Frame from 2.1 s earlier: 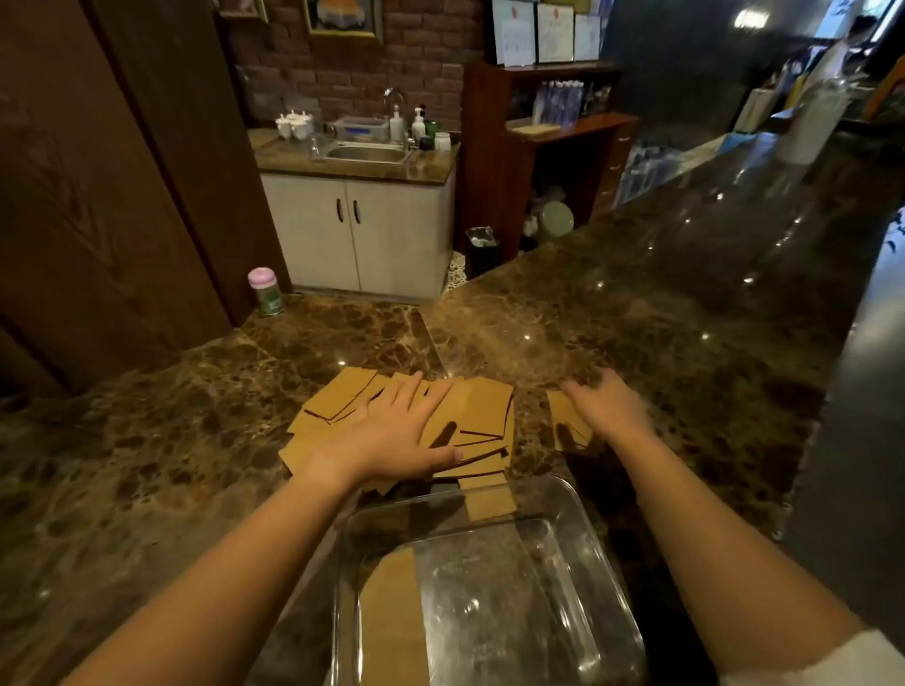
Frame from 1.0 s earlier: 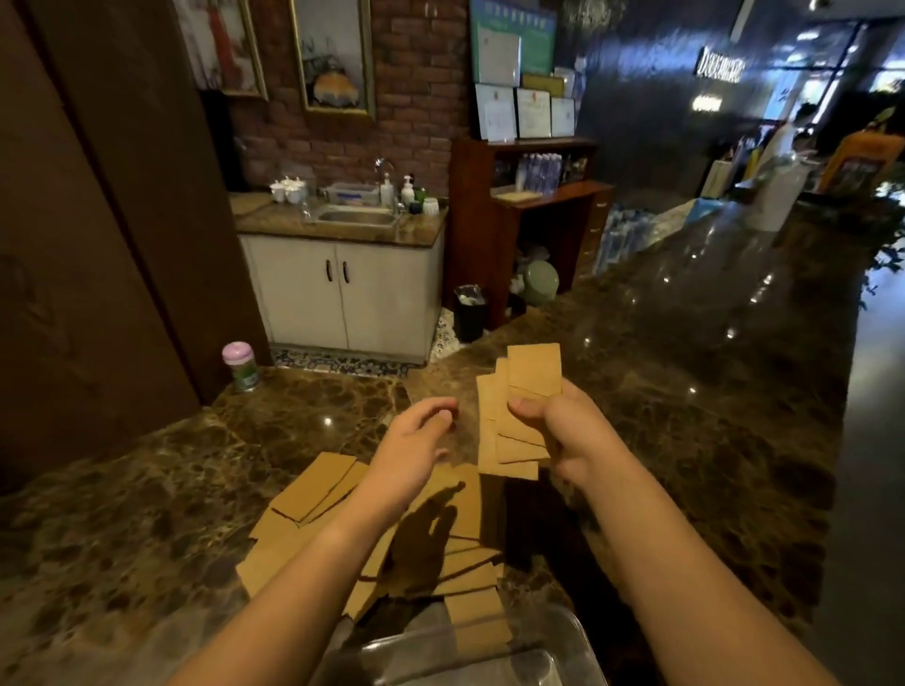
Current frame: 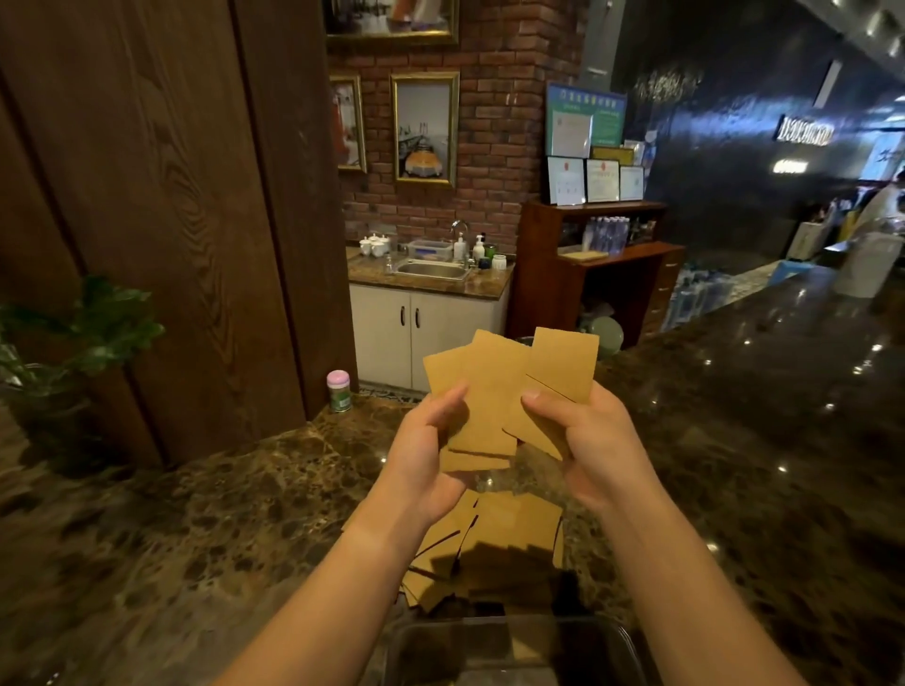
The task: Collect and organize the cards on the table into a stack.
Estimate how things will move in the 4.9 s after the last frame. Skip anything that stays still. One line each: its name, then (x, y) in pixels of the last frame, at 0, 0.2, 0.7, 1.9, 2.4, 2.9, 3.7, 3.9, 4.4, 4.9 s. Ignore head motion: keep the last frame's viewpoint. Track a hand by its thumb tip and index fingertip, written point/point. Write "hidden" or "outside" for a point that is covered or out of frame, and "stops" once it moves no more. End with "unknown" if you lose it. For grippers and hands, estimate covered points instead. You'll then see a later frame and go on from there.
stack of brown cards: (506, 396) (497, 395) (506, 391) (474, 440) (414, 470) (434, 473) (467, 418) (466, 401) (435, 396) (440, 409)
left hand: (471, 388)/(494, 376) (483, 410)/(470, 380) (452, 379)/(467, 379) (461, 391)/(487, 391) (418, 447)/(420, 419) (431, 442)/(433, 423) (462, 381)/(466, 384) (442, 371)/(440, 347) (422, 366)/(416, 344) (447, 394)/(412, 354)
right hand: (525, 391)/(526, 365) (524, 386)/(528, 362) (543, 384)/(557, 368) (470, 427)/(477, 415) (495, 523)/(548, 517) (532, 518)/(542, 499) (530, 403)/(541, 388) (500, 420)/(507, 388) (533, 413)/(538, 386) (528, 411)/(534, 384)

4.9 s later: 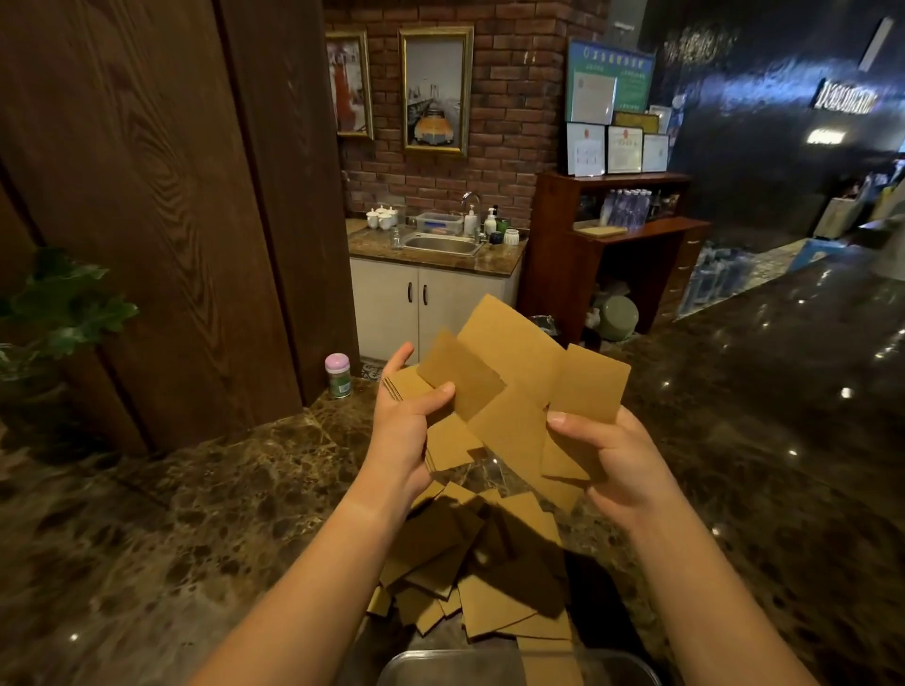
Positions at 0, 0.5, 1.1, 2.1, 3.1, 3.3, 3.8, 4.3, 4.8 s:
stack of brown cards: (445, 410) (449, 419) (464, 475) (445, 429) (456, 445) (463, 421) (443, 409) (455, 411) (460, 439)
left hand: (453, 391)/(414, 344) (447, 382)/(431, 354) (492, 406)/(514, 425) (465, 397)/(459, 359) (452, 370)/(457, 377) (485, 368)/(462, 357) (409, 347)/(445, 342) (422, 350)/(452, 348) (489, 396)/(500, 388)
right hand: (549, 418)/(556, 384) (535, 412)/(549, 388) (527, 412)/(537, 387) (535, 408)/(537, 393) (550, 388)/(587, 386) (503, 395)/(530, 380) (534, 416)/(536, 398) (537, 420)/(543, 405) (519, 448)/(513, 428)

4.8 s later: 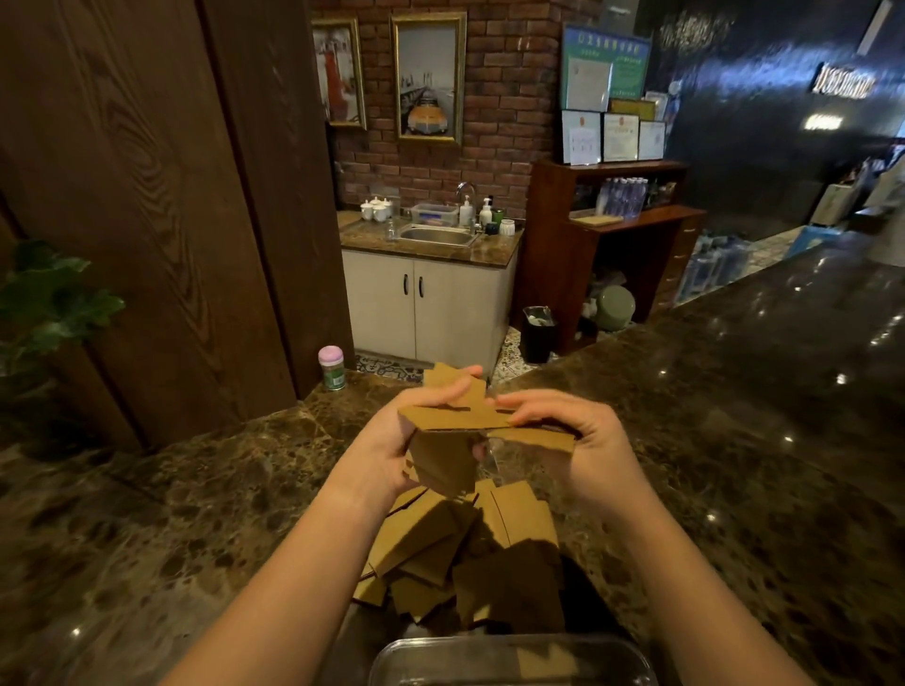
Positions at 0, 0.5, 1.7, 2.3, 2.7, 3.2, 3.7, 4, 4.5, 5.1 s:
stack of brown cards: (450, 429) (440, 405) (471, 469) (409, 475) (413, 472) (454, 447) (429, 409) (467, 429) (447, 429) (453, 417)
left hand: (478, 385)/(491, 377) (446, 386)/(450, 340) (494, 425)/(517, 427) (407, 423)/(414, 424) (410, 426)/(414, 423) (475, 445)/(474, 388) (446, 414)/(417, 342) (460, 439)/(471, 366) (451, 429)/(449, 364) (462, 412)/(436, 357)
right hand: (509, 437)/(503, 416) (549, 411)/(534, 384) (452, 540)/(468, 372) (493, 621)/(503, 533) (536, 539)/(541, 524) (534, 408)/(536, 401) (526, 416)/(527, 390) (499, 428)/(496, 415) (529, 415)/(523, 401) (526, 409)/(515, 397)

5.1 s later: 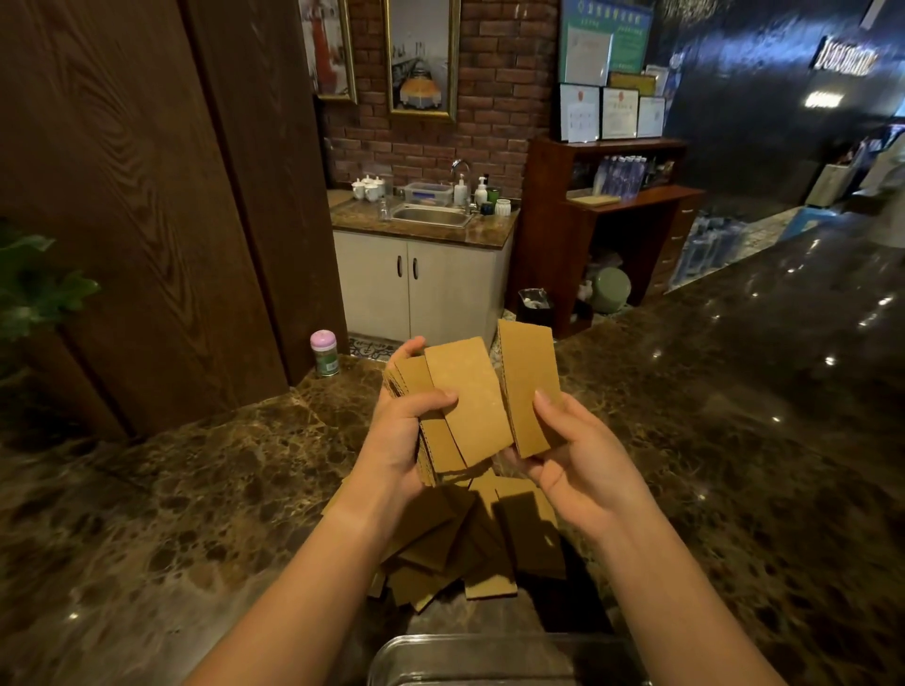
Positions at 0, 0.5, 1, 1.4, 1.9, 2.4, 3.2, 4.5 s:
stack of brown cards: (452, 406) (461, 406) (442, 421) (454, 409) (457, 445) (441, 432) (472, 426) (456, 481)
left hand: (462, 401)/(435, 343) (449, 365)/(445, 363) (437, 401)/(430, 357) (435, 361)/(456, 360) (439, 392)/(461, 378) (427, 377)/(468, 383) (447, 402)/(436, 367) (414, 457)/(438, 458)
right hand: (530, 398)/(518, 384) (501, 398)/(496, 387) (530, 400)/(515, 382) (455, 429)/(463, 384) (442, 460)/(444, 400) (427, 471)/(437, 409) (486, 454)/(491, 417) (496, 444)/(472, 451)

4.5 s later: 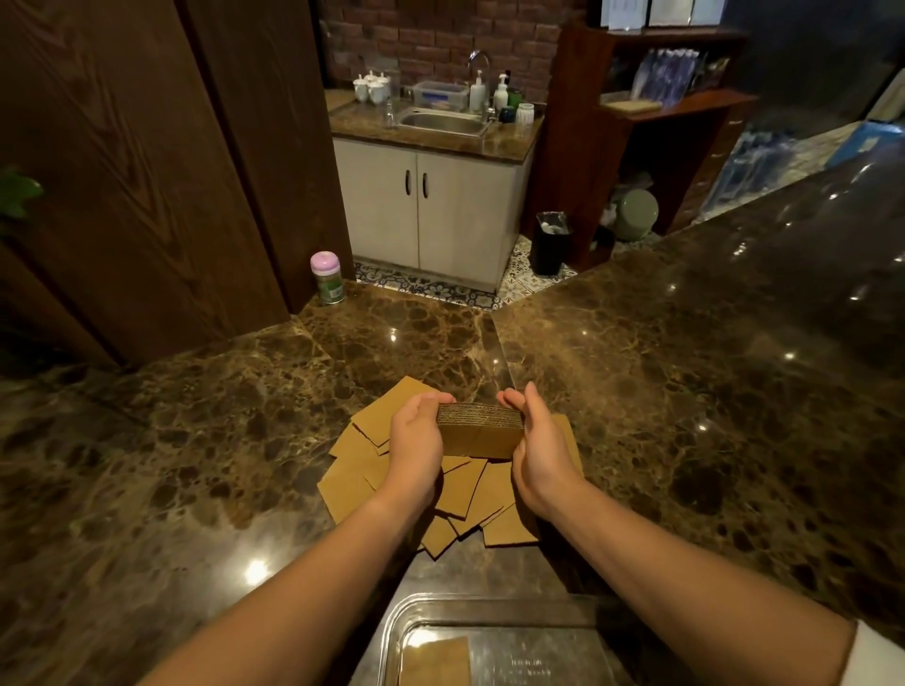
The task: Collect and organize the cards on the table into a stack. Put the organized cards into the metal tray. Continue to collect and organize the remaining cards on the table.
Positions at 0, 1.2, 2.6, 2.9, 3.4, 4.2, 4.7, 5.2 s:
stack of brown cards: (478, 429) outside outside stops
stack of brown cards: hidden (543, 532) (550, 454) (575, 428) (528, 369) (531, 341) (529, 349) (487, 396)
left hand: (429, 398)/(456, 400) outside/(394, 604) (469, 453)/(458, 407) (474, 415)/(442, 376) (507, 344)/(541, 343) (415, 316)/(449, 298) (469, 354)/(475, 326) (445, 313)/(493, 334)
right hand: (521, 387)/(494, 393) outside (519, 465)/(561, 447) (576, 421)/(591, 402) (538, 358)/(551, 328) (569, 328)/(612, 289) (600, 342)/(615, 303) (506, 421)/(500, 405)

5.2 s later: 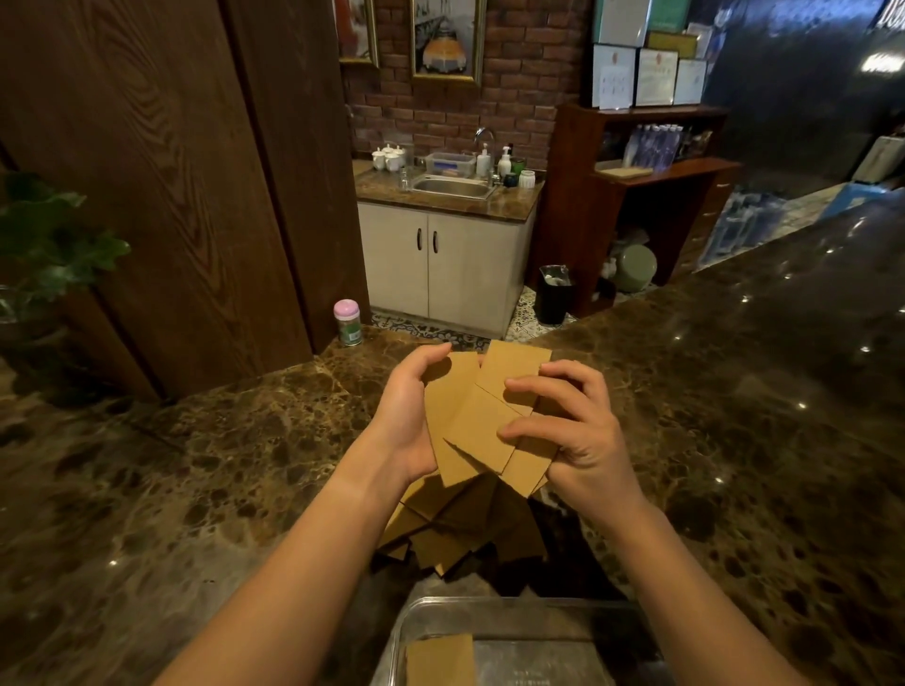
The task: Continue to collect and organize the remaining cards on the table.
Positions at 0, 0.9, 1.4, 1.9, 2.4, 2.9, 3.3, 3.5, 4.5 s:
stack of brown cards: (488, 417) (496, 412) (497, 411) (494, 396) (485, 409) (498, 393) (483, 403) (458, 417) (402, 446)
left hand: (453, 346)/(493, 364) (472, 372)/(487, 366) (444, 380)/(466, 363) (429, 362)/(417, 356) (485, 395)/(519, 387) (466, 381)/(482, 368) (496, 376)/(502, 345) (469, 398)/(461, 349) (413, 409)/(415, 394)
right hand: (504, 438)/(499, 422) (507, 392)/(496, 375) (532, 393)/(529, 374) (520, 405)/(513, 382) (489, 389)/(488, 368) (501, 423)/(516, 390) (510, 422)/(467, 408) (499, 450)/(442, 417) (508, 464)/(506, 441)

